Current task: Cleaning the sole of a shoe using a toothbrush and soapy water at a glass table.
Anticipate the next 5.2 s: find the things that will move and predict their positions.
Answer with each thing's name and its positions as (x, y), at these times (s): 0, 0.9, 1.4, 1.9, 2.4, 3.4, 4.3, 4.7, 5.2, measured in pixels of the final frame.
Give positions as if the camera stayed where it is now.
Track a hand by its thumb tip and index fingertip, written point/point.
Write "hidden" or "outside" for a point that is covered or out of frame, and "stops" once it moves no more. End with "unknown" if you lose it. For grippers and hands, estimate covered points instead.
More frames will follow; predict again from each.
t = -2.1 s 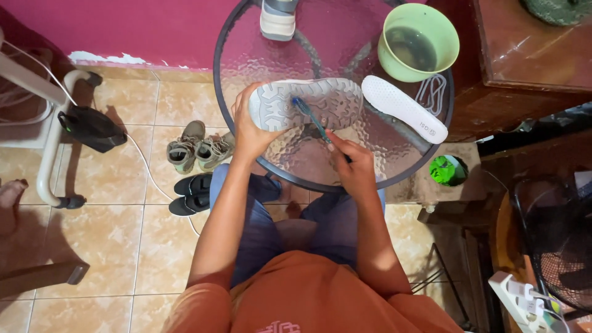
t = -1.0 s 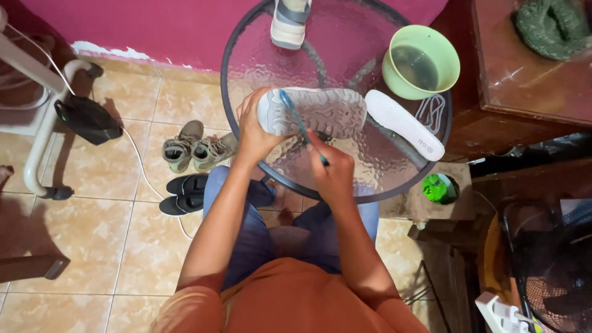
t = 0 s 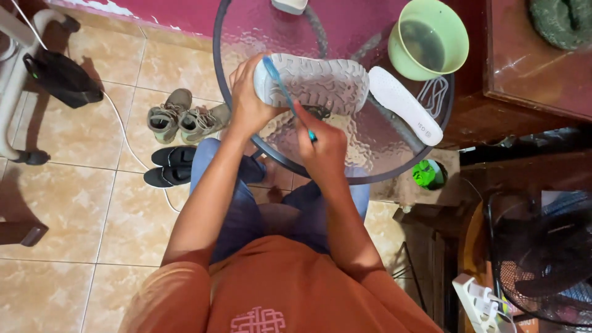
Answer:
blue toothbrush: (289, 97) (282, 118) (284, 113) (284, 117) (291, 127) (279, 97) (282, 85) (280, 125) (281, 128)
left hand: (294, 102)/(267, 55) (289, 100)/(269, 58) (290, 103)/(269, 56) (290, 103)/(268, 54) (298, 103)/(266, 51) (279, 93)/(268, 53) (284, 91)/(269, 53) (287, 92)/(267, 53) (288, 87)/(269, 52)
right hand: (299, 122)/(296, 104) (293, 140)/(286, 125) (295, 132)/(288, 117) (301, 134)/(292, 122) (305, 143)/(300, 129) (282, 129)/(286, 108) (286, 112)/(287, 94) (284, 151)/(284, 135) (284, 154)/(285, 138)

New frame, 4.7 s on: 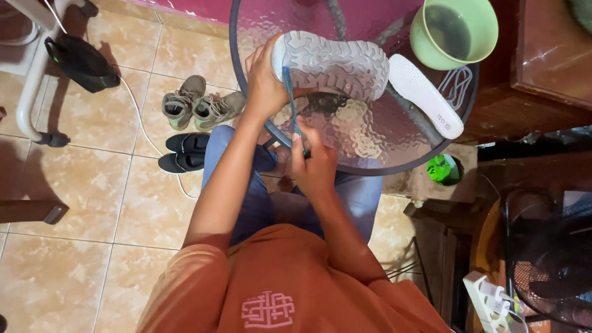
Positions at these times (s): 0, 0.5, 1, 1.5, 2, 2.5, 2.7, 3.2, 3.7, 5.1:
blue toothbrush: (294, 110) (295, 114) (302, 119) (303, 119) (302, 116) (329, 106) (322, 89) (325, 84) (322, 86) (331, 104)
left hand: (302, 77)/(283, 36) (304, 72)/(285, 34) (302, 77)/(284, 34) (311, 80)/(285, 33) (310, 80)/(287, 33) (309, 89)/(282, 34) (311, 84)/(286, 33) (315, 84)/(284, 33) stops
right hand: (298, 138)/(298, 121) (298, 141)/(299, 125) (305, 144)/(307, 130) (305, 147)/(308, 131) (303, 144)/(305, 128) (342, 129)/(337, 108) (337, 106)/(332, 88) (346, 99)/(336, 82) (344, 103)/(332, 83) (337, 134)/(338, 113)

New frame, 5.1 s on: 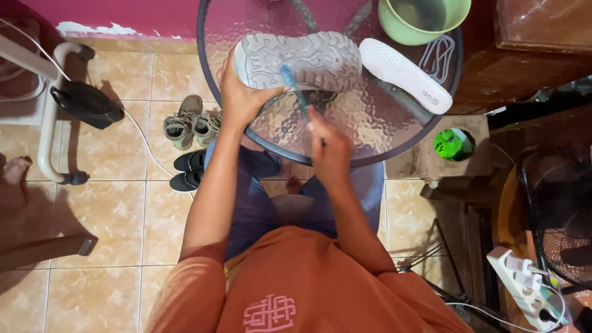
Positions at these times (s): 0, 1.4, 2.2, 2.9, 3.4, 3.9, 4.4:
blue toothbrush: (302, 103) (293, 94) (347, 96) (340, 86) (300, 104) (296, 108) (306, 98)
right hand: (315, 131)/(311, 110) (291, 119)/(295, 103) (351, 124)/(349, 105) (347, 106)/(344, 91) (305, 130)/(305, 114) (300, 134)/(301, 117) (309, 124)/(310, 106)

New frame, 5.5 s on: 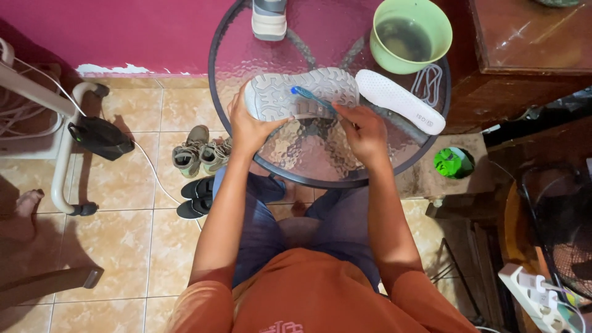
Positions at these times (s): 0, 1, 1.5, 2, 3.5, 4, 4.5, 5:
blue toothbrush: (327, 105) (334, 85) (320, 87) (315, 88) (303, 109) (307, 110) (318, 96) (328, 95)
right hand: (345, 117)/(335, 104) (347, 86)/(338, 83) (336, 90)/(331, 89) (329, 92)/(322, 89) (316, 132)/(307, 120) (310, 130)/(308, 119) (338, 102)/(329, 101) (344, 100)/(337, 98)

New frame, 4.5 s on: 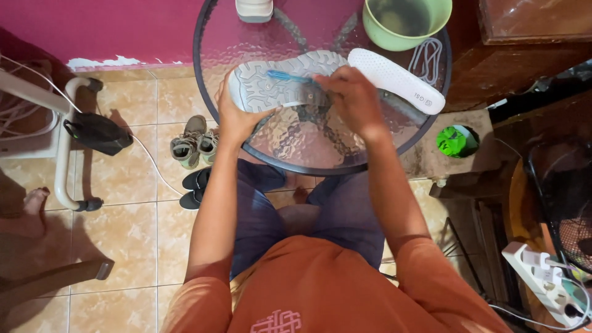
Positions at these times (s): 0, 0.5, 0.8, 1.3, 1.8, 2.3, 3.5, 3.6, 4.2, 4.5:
blue toothbrush: (306, 80) (317, 78) (325, 82) (322, 91) (320, 95) (310, 112) (295, 131) (301, 121) (318, 104) (310, 127)
right hand: (327, 85)/(318, 84) (334, 82)/(326, 80) (343, 90)/(332, 82) (341, 102)/(331, 93) (340, 104)/(328, 94) (320, 137)/(314, 121) (296, 150)/(298, 139) (302, 140)/(304, 129) (317, 125)/(319, 115) (310, 148)/(311, 138)

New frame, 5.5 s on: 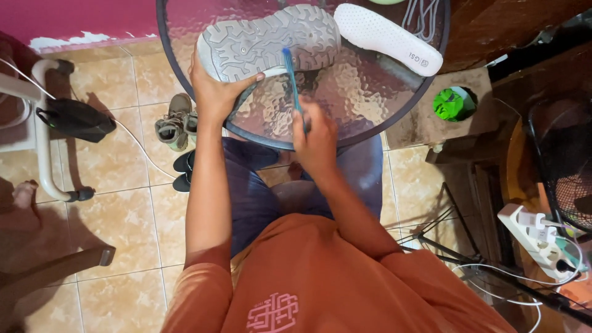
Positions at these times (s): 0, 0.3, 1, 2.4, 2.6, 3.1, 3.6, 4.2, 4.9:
blue toothbrush: (295, 91) (304, 79) (306, 85) (316, 67) (327, 76) (321, 91) (319, 98) (324, 92) (331, 74)
right hand: (297, 113)/(298, 101) (305, 101)/(305, 96) (306, 110)/(308, 102) (319, 88)/(316, 80) (331, 95)/(329, 94) (327, 110)/(324, 102) (321, 123)/(322, 112) (324, 113)/(326, 103) (330, 95)/(333, 83)

